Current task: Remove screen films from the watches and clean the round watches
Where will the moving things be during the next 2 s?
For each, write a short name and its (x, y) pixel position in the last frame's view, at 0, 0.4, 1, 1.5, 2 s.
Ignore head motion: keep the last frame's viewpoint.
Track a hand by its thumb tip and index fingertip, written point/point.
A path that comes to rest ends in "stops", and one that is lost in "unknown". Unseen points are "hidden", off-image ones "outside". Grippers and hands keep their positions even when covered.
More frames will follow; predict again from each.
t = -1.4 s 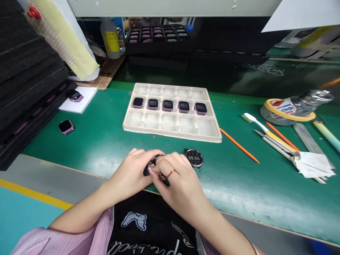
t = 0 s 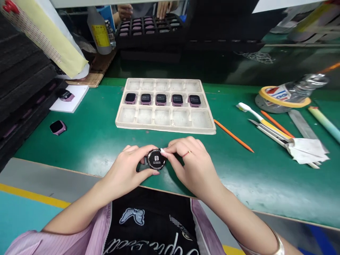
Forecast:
round black smartwatch: (156, 159) (156, 161) (156, 161) (156, 159) (150, 148)
small folded white wipe: (163, 152) (215, 139) (227, 143) hidden hidden
left hand: (158, 170)/(158, 152) (155, 169)/(159, 152) (155, 169)/(159, 151) (155, 168)/(158, 148) (151, 159)/(152, 138)
right hand: (165, 151)/(166, 156) (215, 140)/(218, 140) (226, 144)/(228, 143) (196, 152)/(198, 137) (196, 158)/(194, 138)

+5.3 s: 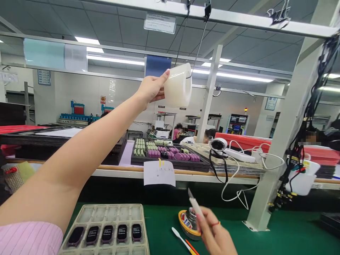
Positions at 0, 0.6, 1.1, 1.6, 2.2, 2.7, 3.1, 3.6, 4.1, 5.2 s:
left hand: (176, 66)/(168, 84) (178, 83)/(179, 87) (176, 91)/(180, 83) (178, 93)/(182, 83) (180, 94)/(184, 81) (182, 88)/(184, 82) (181, 88)/(183, 81) (183, 91)/(178, 81) (175, 83)/(177, 86) (159, 86)/(163, 90)

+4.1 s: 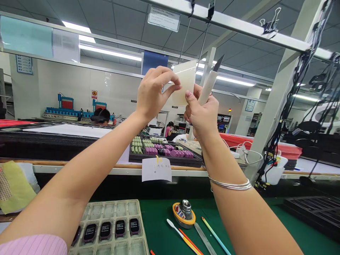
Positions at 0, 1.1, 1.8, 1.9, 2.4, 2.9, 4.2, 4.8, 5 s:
white-handled craft knife: (208, 85) (206, 88) (217, 76) (223, 74) (241, 74) (238, 76) hidden (193, 90) (190, 91)
roll of clear protective film: (184, 83) (185, 85) (189, 80) (192, 79) (203, 79) (202, 81) (192, 83) (186, 84) (186, 84)
left hand: (180, 83)/(181, 85) (161, 84)/(165, 89) (171, 81)/(185, 75) (177, 76)/(188, 74) (196, 72)/(192, 81) (196, 72)/(195, 81) (180, 81)/(175, 89) (167, 97)/(168, 99) (167, 91)/(166, 94)
right hand: (184, 90)/(183, 84) (184, 95)/(184, 88) (190, 81)/(183, 81) (195, 79)/(189, 80) (208, 80)/(202, 81) (206, 82)/(201, 83) unknown

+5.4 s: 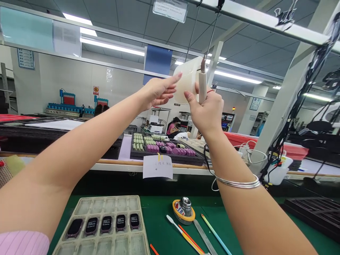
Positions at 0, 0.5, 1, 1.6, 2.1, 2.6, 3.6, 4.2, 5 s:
white-handled craft knife: (202, 84) (224, 100) (202, 143) (174, 207) (176, 210) (177, 213) (166, 217) (176, 221) (175, 239)
roll of clear protective film: (187, 79) (186, 80) (195, 86) (192, 85) hidden hidden hidden hidden hidden
small piece of clear film: hidden hidden hidden hidden hidden hidden (156, 213) (143, 239) outside
left hand: (179, 77)/(174, 87) (178, 94)/(175, 99) (177, 146)/(170, 150) (159, 207)/(158, 203) (157, 209)/(156, 207) (156, 208)/(155, 208) (152, 216)/(153, 217) (140, 238)/(136, 240) outside
right hand: (185, 93)/(186, 94) (205, 93)/(191, 106) (178, 141)/(178, 144) (161, 202)/(160, 200) (160, 208)/(159, 210) (163, 209)/(164, 208) (165, 216)/(170, 220) (177, 224)/(181, 230) (173, 239)/(176, 245)

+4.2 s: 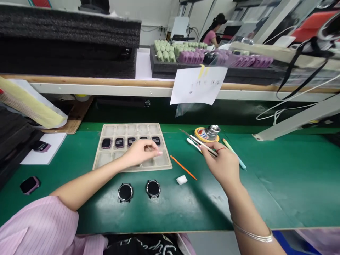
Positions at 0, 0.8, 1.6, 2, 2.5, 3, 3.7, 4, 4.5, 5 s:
white-handled craft knife: (199, 142) (193, 154) (193, 151) (199, 148) (238, 139) (198, 141) (188, 134) (194, 143) (194, 150) (194, 156)
small piece of clear film: (164, 154) (155, 191) (156, 187) (153, 189) stops
small piece of clear film: hidden hidden hidden hidden hidden (180, 136) (171, 136) (145, 146) (127, 198) (126, 198)
left hand: (163, 154)/(158, 155) (155, 185)/(158, 175) (152, 238)/(162, 190) (186, 112)/(186, 89) (195, 127)/(194, 131) (177, 138)/(173, 139) (165, 135)/(164, 139) (146, 146)/(143, 150) (130, 201)/(133, 189) (128, 195)/(135, 180)
right hand: (201, 145)/(201, 148) (192, 154)/(192, 157) (195, 153)/(195, 157) (200, 150)/(199, 155) (238, 146)/(229, 149) (204, 145)/(202, 141) (199, 137)/(198, 134) (200, 147)/(202, 149) unknown

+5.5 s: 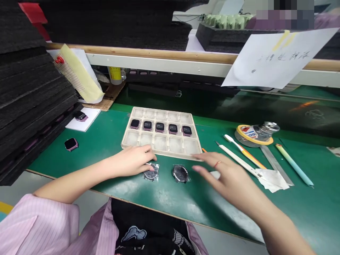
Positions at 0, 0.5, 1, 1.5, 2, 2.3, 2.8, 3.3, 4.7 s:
round black smartwatch: (151, 171) (154, 169) (166, 151) (167, 160) (171, 162) (171, 162) (168, 162) stops
round black smartwatch: (181, 174) (181, 157) (179, 150) (174, 160) (178, 162) (177, 161) (176, 162) (176, 165) (173, 162)
small piece of clear film: (181, 174) (181, 157) (177, 150) hidden hidden hidden hidden hidden hidden
small piece of clear film: (152, 171) (154, 169) (166, 152) hidden hidden hidden hidden hidden hidden
left hand: (153, 169)/(156, 161) (162, 177)/(157, 167) (170, 138)/(170, 154) (174, 151)/(169, 157) (180, 178)/(178, 164) (180, 178)/(179, 164) (181, 179)/(178, 158) (177, 177)/(182, 155) (180, 180)/(178, 158)
right hand: (197, 166)/(193, 156) (178, 162)/(175, 148) (174, 158)/(181, 137) (166, 167)/(166, 146) (168, 172)/(177, 143) (169, 170)/(178, 141) (168, 174)/(176, 145) (183, 160)/(170, 139) (165, 175)/(175, 143)

